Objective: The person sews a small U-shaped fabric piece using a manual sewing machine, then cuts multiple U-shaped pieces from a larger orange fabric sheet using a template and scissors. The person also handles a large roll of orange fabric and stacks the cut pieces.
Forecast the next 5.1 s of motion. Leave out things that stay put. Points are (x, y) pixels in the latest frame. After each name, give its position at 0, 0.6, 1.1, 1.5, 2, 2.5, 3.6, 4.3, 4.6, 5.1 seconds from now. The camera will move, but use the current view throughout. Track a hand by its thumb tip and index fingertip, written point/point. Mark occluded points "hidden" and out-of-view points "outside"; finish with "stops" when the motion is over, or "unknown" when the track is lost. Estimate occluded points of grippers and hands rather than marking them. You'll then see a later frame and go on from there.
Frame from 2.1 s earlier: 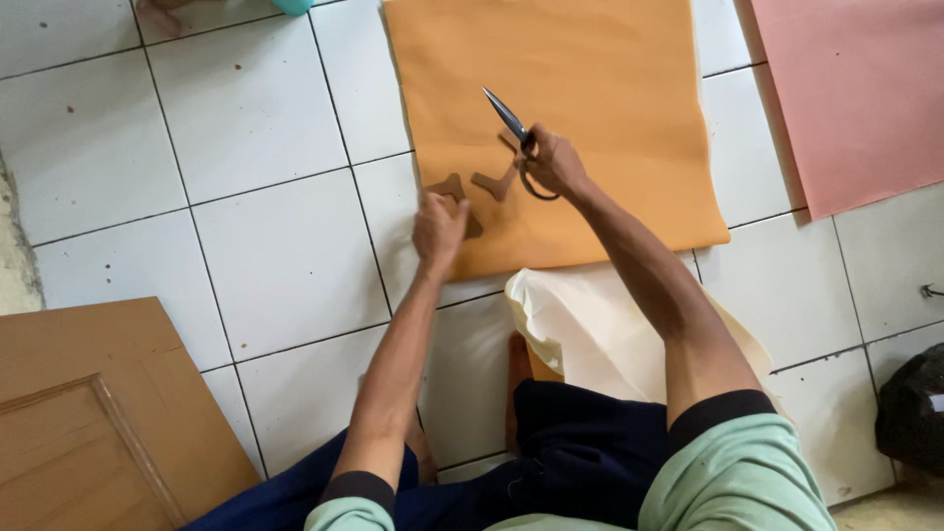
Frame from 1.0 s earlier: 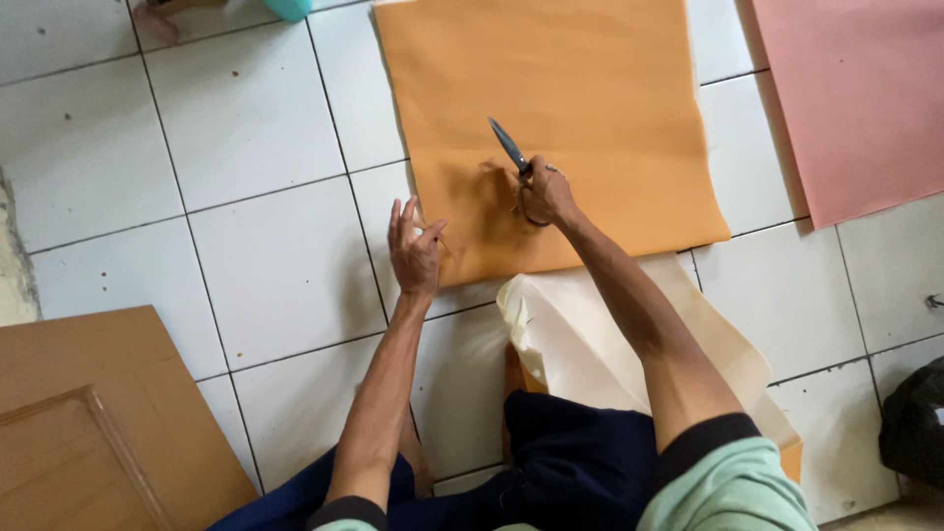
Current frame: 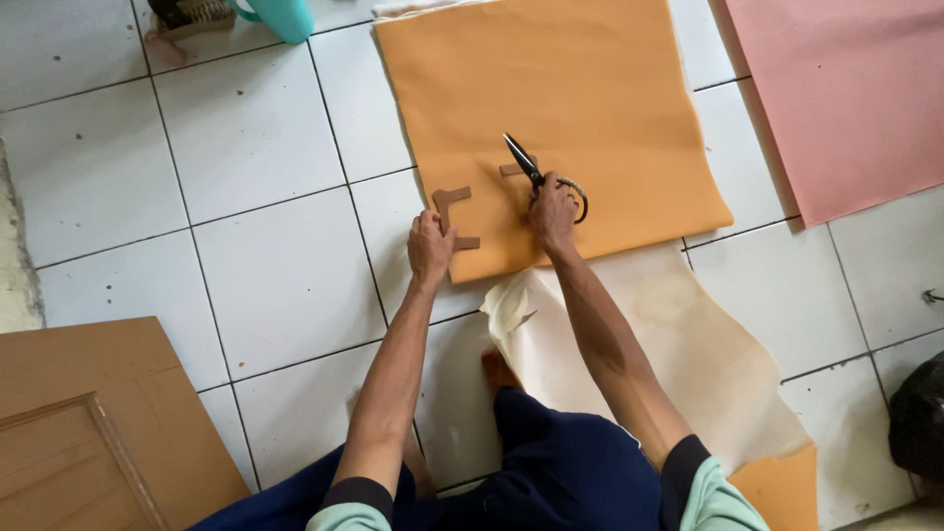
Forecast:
large metal scissors: (535, 177) (494, 190) (489, 196) (491, 195) (527, 197) (572, 294) (517, 301) (515, 278) stops
brown U-shaped template: (527, 177) (486, 175) (477, 179) (479, 179) (473, 187) stops
left hand: (461, 217)/(436, 205) (460, 216)/(436, 202) (459, 216)/(437, 212) (458, 213)/(439, 220) (463, 250)/(434, 255) (445, 250)/(440, 259) (494, 216)/(486, 203) (488, 225)/(482, 212) (492, 230)/(485, 219) (493, 243)/(492, 232)
right hand: (527, 170)/(545, 160) (483, 198)/(493, 178) (482, 208)/(489, 183) (483, 209)/(491, 181) (511, 209)/(520, 187) (552, 299)/(562, 296) (519, 297)/(509, 321) (520, 280)/(507, 304) (514, 272)/(504, 298) (510, 270)/(507, 300)

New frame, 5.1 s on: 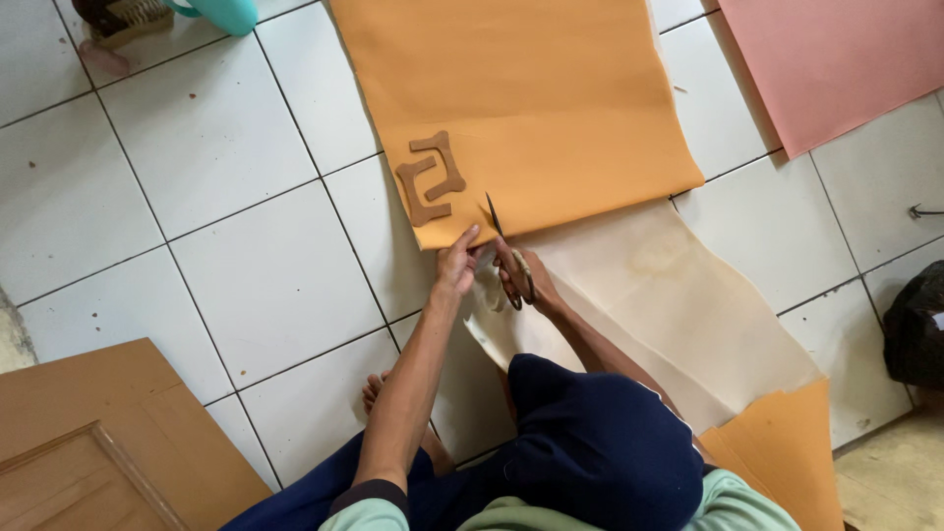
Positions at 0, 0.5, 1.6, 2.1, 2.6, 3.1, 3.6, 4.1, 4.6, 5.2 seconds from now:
large metal scissors: (501, 243) (506, 252) (485, 215) (469, 188) (458, 164) (448, 149) (462, 170) (576, 256) (492, 201) (485, 171)
brown U-shaped template: (411, 193) (415, 207) (410, 231) (446, 253) stops
folded orange fabric sheet: (510, 100) (512, 113) (499, 120) (502, 113) (506, 106) (506, 110) (509, 112) (557, 200) (557, 190) (554, 182)
left hand: (478, 215)/(475, 204) (443, 220)/(434, 203) (436, 204)/(434, 188) (415, 165)/(419, 163) (402, 146)/(408, 146) (397, 133)/(400, 130) (381, 123)/(381, 118) (444, 172)/(442, 167) (440, 174)/(441, 165) (433, 158)/(431, 144)
right hand: (498, 240)/(499, 271) (505, 243)/(497, 272) (475, 196)/(481, 231) (452, 167)/(469, 209) (445, 144)/(456, 187) (433, 131)/(447, 173) (447, 164)/(467, 184) (559, 265)/(567, 271) (489, 188)/(486, 232) (477, 155)/(486, 202)

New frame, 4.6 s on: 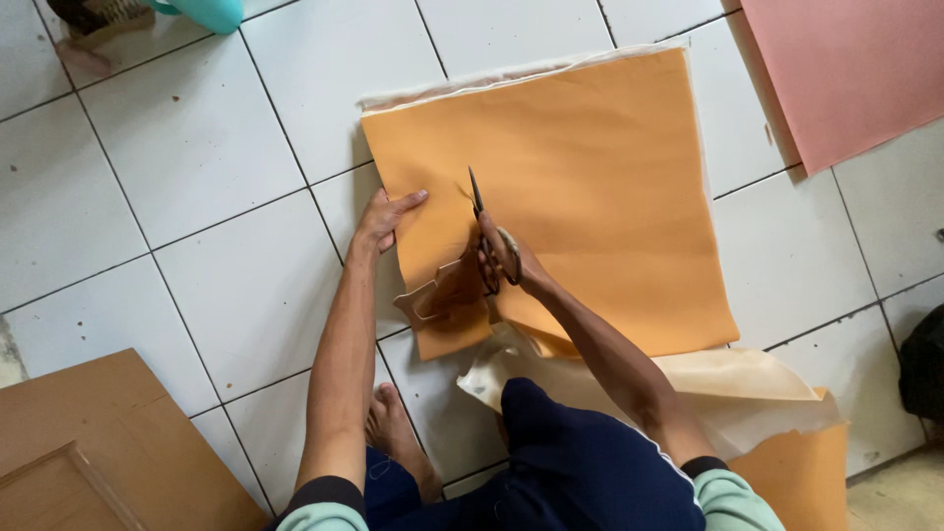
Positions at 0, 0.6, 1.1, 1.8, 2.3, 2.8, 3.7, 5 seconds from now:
large metal scissors: (482, 218) (475, 188) (464, 174) (465, 138) (454, 152) (450, 108) (488, 151) (523, 178)
brown U-shaped template: (417, 308) (417, 308) (417, 308) (417, 308) (417, 308) (417, 308) (317, 220) (455, 165)
brown U-shaped template: (465, 283) (465, 283) (465, 283) (465, 283) (465, 283) (465, 283) (465, 283) (477, 200)
folded orange fabric sheet: (553, 207) (551, 192) (553, 182) (573, 175) (570, 182) (596, 173) (527, 100) (527, 100)
orange fabric strip: hidden hidden hidden hidden hidden (417, 222) (312, 175) (312, 175)
left hand: (429, 187)/(432, 177) (421, 171)/(421, 155) (411, 150)/(412, 136) (407, 134)/(411, 120) (390, 133)/(393, 117) (400, 148)/(401, 132) (349, 218)/(295, 192) (468, 181)/(445, 170)
right hand: (478, 206)/(476, 249) (465, 172)/(475, 219) (461, 154)/(449, 193) (454, 128)/(454, 166) (450, 137)/(442, 175) (438, 93)/(448, 139) (472, 167)/(490, 144) (507, 191)/(523, 175)

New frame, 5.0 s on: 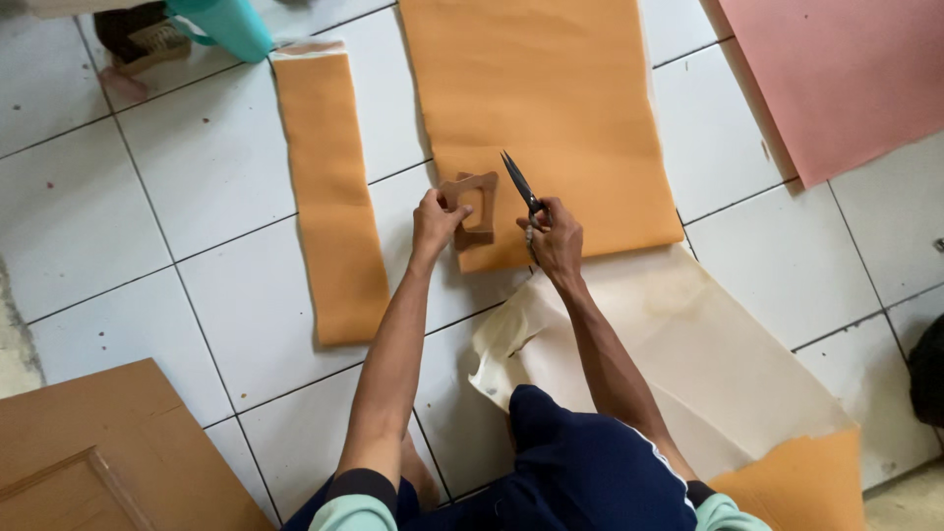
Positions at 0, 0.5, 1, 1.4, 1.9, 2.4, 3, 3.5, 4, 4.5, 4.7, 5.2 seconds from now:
large metal scissors: (529, 198) (484, 194) (519, 181) (503, 169) (486, 196) (481, 202) (483, 207) (534, 310) (519, 285) stops
brown U-shaped template: (466, 183) (458, 205) (450, 202) (446, 211) (441, 214) (437, 219) (438, 218) (438, 218) (438, 218) (438, 218) (438, 218) (439, 232)
brown U-shaped template: (487, 215) (489, 214) (521, 194) (501, 184) (490, 185) (478, 191) (473, 200) (494, 204) stops
folded orange fabric sheet: (543, 111) (543, 111) (543, 111) (543, 111) (543, 111) (543, 111) (514, 132) (522, 129) (528, 143) (526, 141) (524, 141) (518, 153)
left hand: (476, 201)/(454, 191) (473, 213)/(455, 201) (464, 204)/(440, 186) (460, 217)/(439, 197) (450, 218)/(431, 195) (447, 219)/(430, 197) (453, 263)/(439, 272) (461, 241)/(463, 240) (487, 244)/(487, 236) (491, 246)/(491, 237) (494, 248)/(492, 240) (453, 230)/(454, 219)
right hand: (514, 210)/(529, 194) (485, 194)/(492, 179) (498, 183)/(516, 166) (481, 177)/(499, 160) (473, 203)/(489, 177) (472, 207)/(484, 180) (476, 214)/(489, 189) (529, 310)/(524, 329) (515, 286)/(510, 311) (513, 278)/(512, 306) (514, 275)/(516, 306) (518, 269)/(515, 300)

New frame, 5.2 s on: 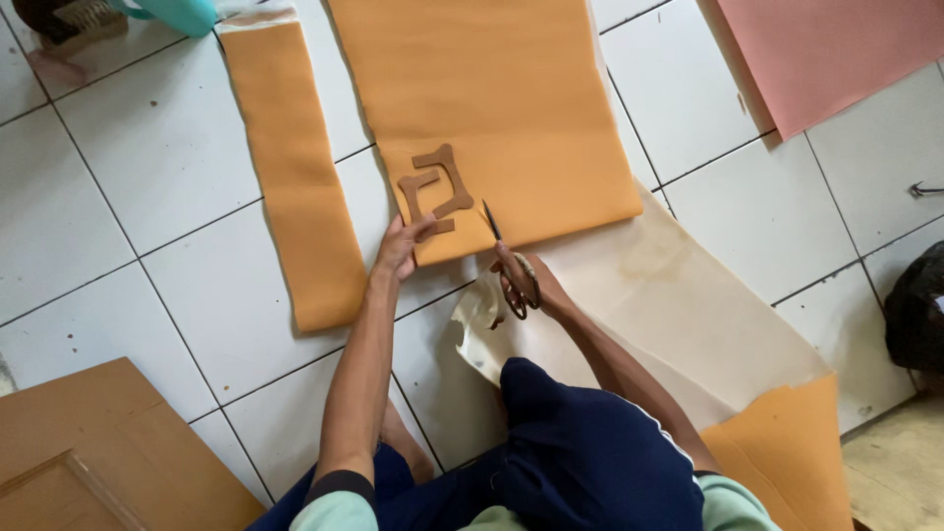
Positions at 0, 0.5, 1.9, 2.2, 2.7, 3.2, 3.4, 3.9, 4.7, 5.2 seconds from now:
large metal scissors: (501, 251) (498, 236) (474, 174) (469, 166) (472, 172) (545, 246) (532, 242) (477, 175) (465, 146) (451, 136)
brown U-shaped template: (413, 204) (418, 220) (440, 335) stops
folded orange fabric sheet: (479, 100) (477, 118) (483, 115) (482, 117) (483, 118) (506, 172) (506, 167) (504, 158) (501, 147) (493, 137)
left hand: (429, 202)/(430, 190) (442, 216)/(443, 196) (421, 162)/(423, 153) (403, 142)/(411, 135) (408, 141)/(412, 131) (428, 184)/(429, 170) (426, 177)/(427, 171) (426, 172)/(427, 163) (405, 125)/(406, 114) (378, 109)/(382, 100)
right hand: (499, 239)/(498, 270) (488, 225)/(503, 267) (456, 155)/(471, 201) (443, 145)/(453, 187) (441, 147)/(458, 190) (542, 252)/(554, 240) (519, 243)/(526, 255) (462, 154)/(464, 200) (438, 123)/(454, 162) (434, 114)/(441, 162)

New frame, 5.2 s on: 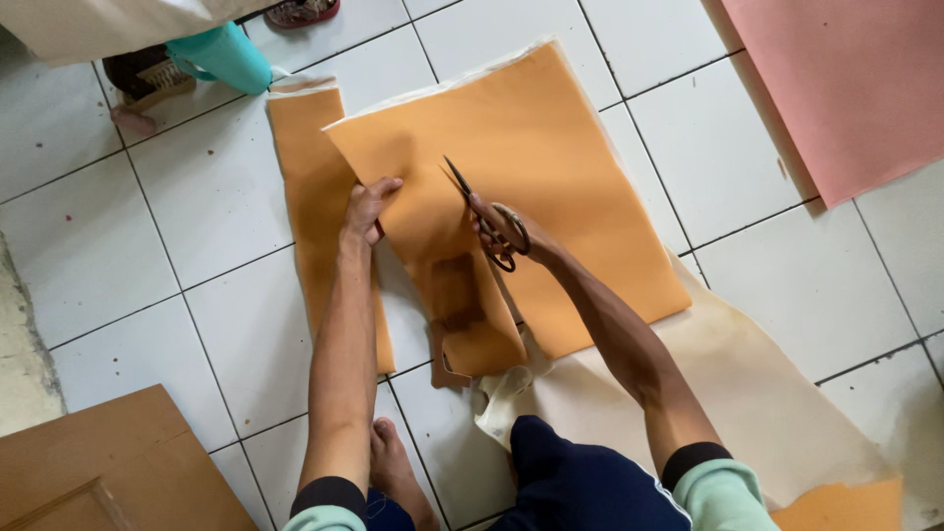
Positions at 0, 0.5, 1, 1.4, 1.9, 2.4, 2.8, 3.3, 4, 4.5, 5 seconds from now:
large metal scissors: (474, 201) (545, 213) (582, 329) (516, 270) (514, 255) (507, 223) (508, 221) (503, 208) (517, 223) (509, 264) (507, 266)
brown U-shaped template: (472, 289) (472, 289) (472, 289) (472, 289) (472, 289) (472, 289) (472, 289) (472, 289) (472, 289) (419, 276) (393, 301)
folded orange fabric sheet: (516, 199) (512, 196) (558, 292) (555, 285) (558, 276) (547, 252) (552, 244) (557, 231) (556, 216) (547, 214) (544, 213)
orange fabric strip: hidden hidden hidden hidden hidden hidden hidden hidden (424, 243) (405, 226) (348, 253)
left hand: (408, 170)/(413, 160) (402, 172)/(398, 168) (468, 243)/(464, 234) (471, 237)/(471, 227) (459, 207)/(464, 201) (459, 207)/(462, 195) (442, 191)/(440, 168) (437, 200)/(434, 176) (413, 220)/(398, 213) (433, 258)/(381, 213) (349, 270)/(318, 266)
right hand: (457, 182)/(463, 224) (526, 232)/(548, 216) (566, 339)/(573, 345) (512, 257)/(503, 291) (498, 235)/(498, 274) (491, 207)/(496, 241) (498, 211)/(488, 236) (492, 205)/(490, 227) (490, 234)/(518, 236) (487, 266)/(513, 258) (491, 268)/(512, 259)

